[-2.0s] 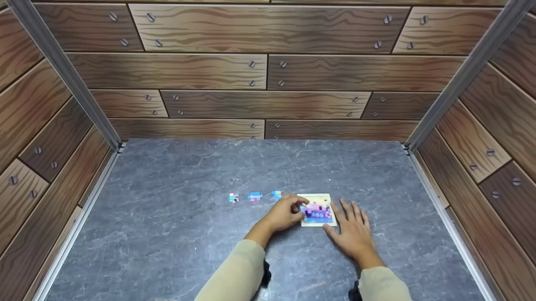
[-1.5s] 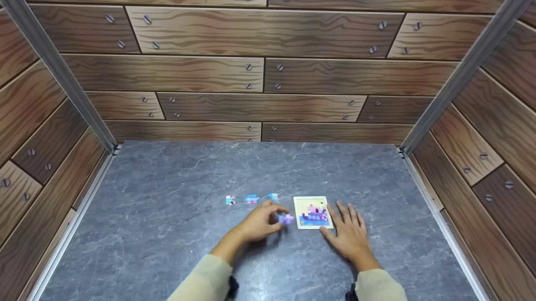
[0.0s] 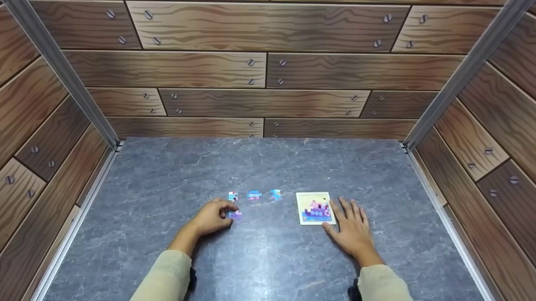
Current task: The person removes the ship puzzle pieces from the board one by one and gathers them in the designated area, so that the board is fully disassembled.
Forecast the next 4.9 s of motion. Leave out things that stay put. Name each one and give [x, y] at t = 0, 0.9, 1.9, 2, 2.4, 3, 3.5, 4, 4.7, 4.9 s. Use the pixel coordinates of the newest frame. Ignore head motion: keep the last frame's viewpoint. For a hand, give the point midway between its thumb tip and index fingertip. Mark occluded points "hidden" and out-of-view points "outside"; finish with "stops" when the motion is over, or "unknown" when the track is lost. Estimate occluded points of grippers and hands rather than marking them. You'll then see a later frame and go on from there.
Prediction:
left hand: [243, 218] [243, 219] [304, 204] [311, 205] [321, 207] stops

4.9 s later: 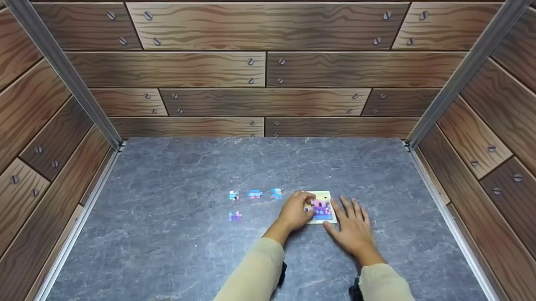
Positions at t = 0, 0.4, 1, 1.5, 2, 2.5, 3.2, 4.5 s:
pink cross-shaped puzzle piece: [316, 206] [316, 206] [316, 206] [317, 205] [317, 204] [316, 204] [315, 206] [269, 207]
left hand: [321, 207] [321, 207] [324, 209] [323, 209] [323, 209] [322, 209] [320, 208] [279, 209]

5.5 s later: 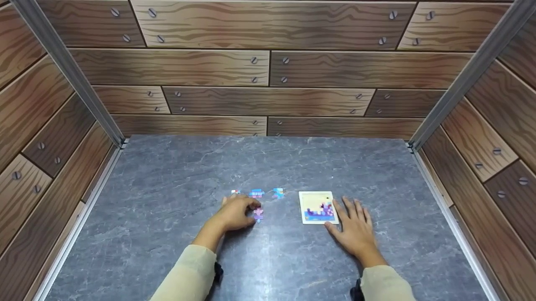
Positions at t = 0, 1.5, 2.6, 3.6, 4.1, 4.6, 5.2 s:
left hand: [266, 216] [307, 205] [330, 211] stops

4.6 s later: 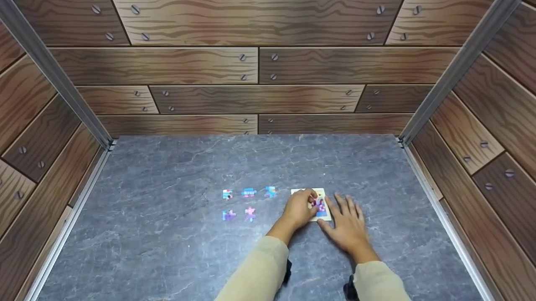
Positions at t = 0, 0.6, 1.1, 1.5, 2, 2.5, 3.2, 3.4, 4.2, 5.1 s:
pink and dark purple puzzle piece: [319, 203] [318, 202] [310, 203] [289, 200] [271, 211] stops
left hand: [323, 205] [323, 204] [315, 207] [297, 203] [281, 213] [279, 215] [279, 215] [284, 213] [308, 212] [308, 215]

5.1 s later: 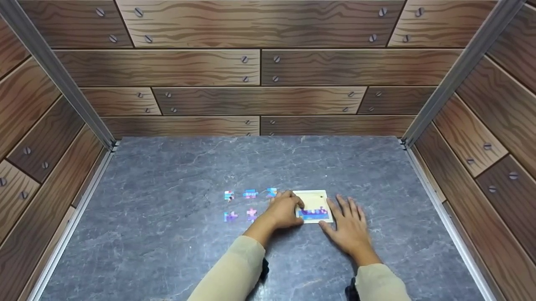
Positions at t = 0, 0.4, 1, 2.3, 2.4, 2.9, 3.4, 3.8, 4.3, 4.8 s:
blue corner puzzle piece: [303, 215] [303, 215] [303, 215] [304, 214] [304, 214] [301, 215] [285, 222] [257, 233] [231, 239] [230, 239]
left hand: [309, 217] [309, 216] [312, 216] [310, 216] [310, 216] [308, 216] [293, 222] [265, 232] [241, 240] [240, 241]

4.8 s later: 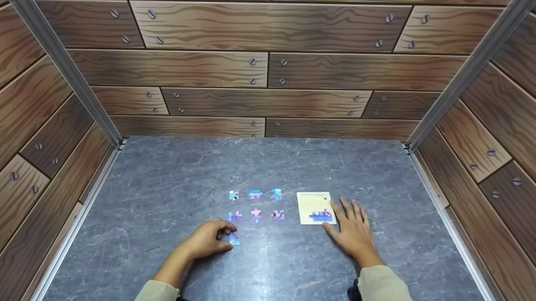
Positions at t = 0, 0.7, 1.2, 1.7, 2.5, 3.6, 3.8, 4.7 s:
left hand: [244, 240] [257, 215] [306, 204] [320, 214] stops

